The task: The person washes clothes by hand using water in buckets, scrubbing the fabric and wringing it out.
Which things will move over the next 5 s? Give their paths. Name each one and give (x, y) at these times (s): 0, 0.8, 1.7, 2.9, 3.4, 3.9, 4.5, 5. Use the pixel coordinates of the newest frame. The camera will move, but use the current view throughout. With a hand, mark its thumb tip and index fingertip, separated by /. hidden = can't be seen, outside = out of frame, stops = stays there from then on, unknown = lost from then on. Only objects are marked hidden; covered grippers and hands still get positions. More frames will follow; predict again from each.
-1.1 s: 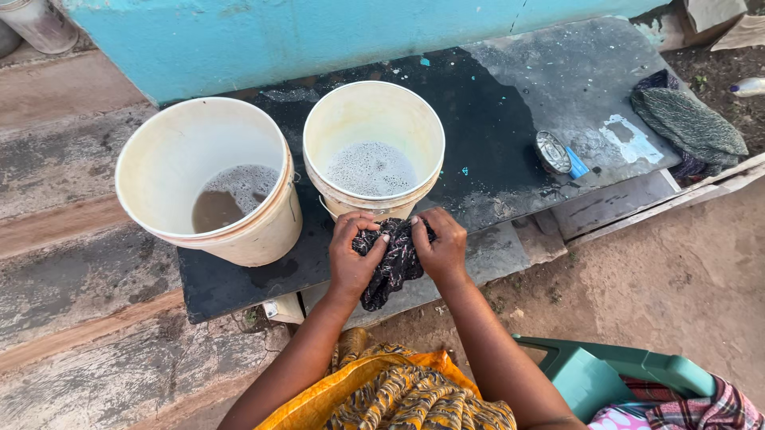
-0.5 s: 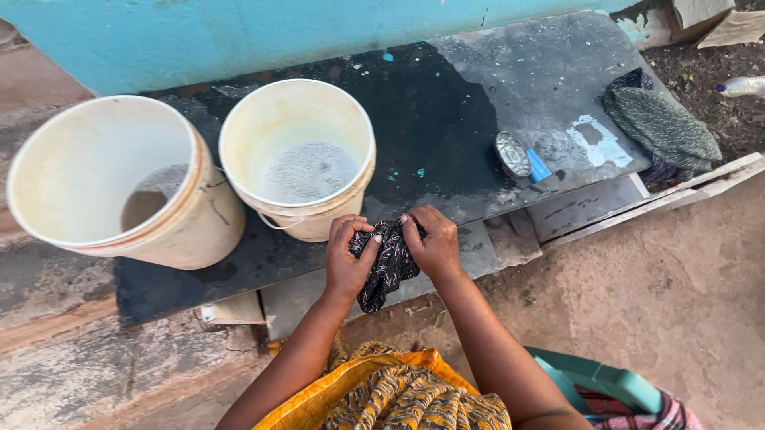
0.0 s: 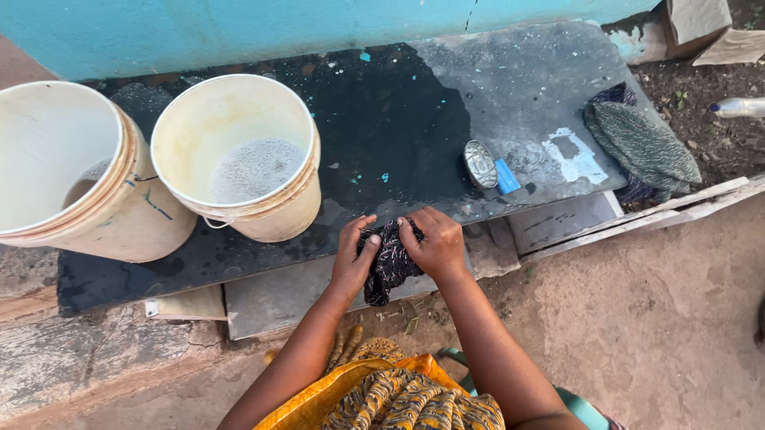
black patterned cloth: (388, 259) (443, 231) (514, 153) (534, 145) (567, 104) (598, 103) (571, 124) (564, 117)
left hand: (377, 238)/(374, 219) (444, 239)/(433, 201) (481, 171)/(458, 143) (497, 159)/(479, 134) (522, 127)/(499, 99) (548, 119)/(529, 100) (527, 141)/(522, 118) (538, 161)/(530, 142)
right hand: (404, 218)/(408, 218) (439, 197)/(443, 192) (483, 190)/(499, 133) (501, 171)/(535, 132) (522, 146)/(549, 105) (551, 137)/(575, 105) (563, 121)/(566, 105) (577, 171)/(573, 148)

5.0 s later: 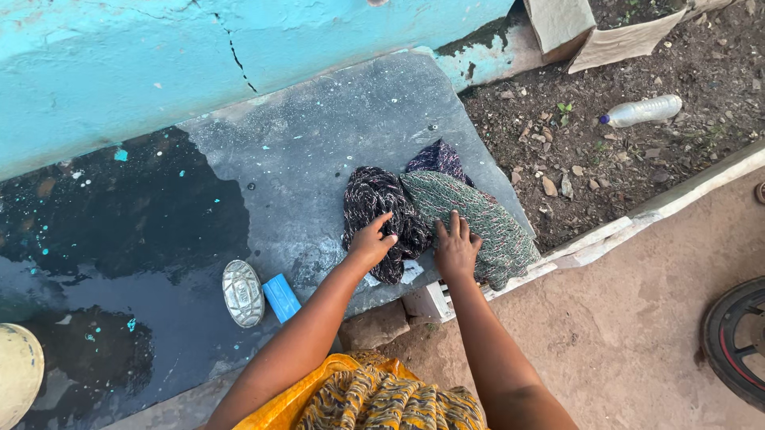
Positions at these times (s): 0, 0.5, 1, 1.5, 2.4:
green patterned cloth: (476, 223) (476, 223) (474, 228) (464, 241) (348, 379)
left hand: (396, 238)/(389, 212) (403, 250)/(399, 225) (404, 256)/(400, 236) (413, 260)/(405, 234) (377, 287)/(350, 210)
right hand: (444, 247)/(438, 218) (444, 233)/(445, 218) (446, 220)/(445, 213) (460, 213)/(459, 218) (433, 326)/(427, 318)

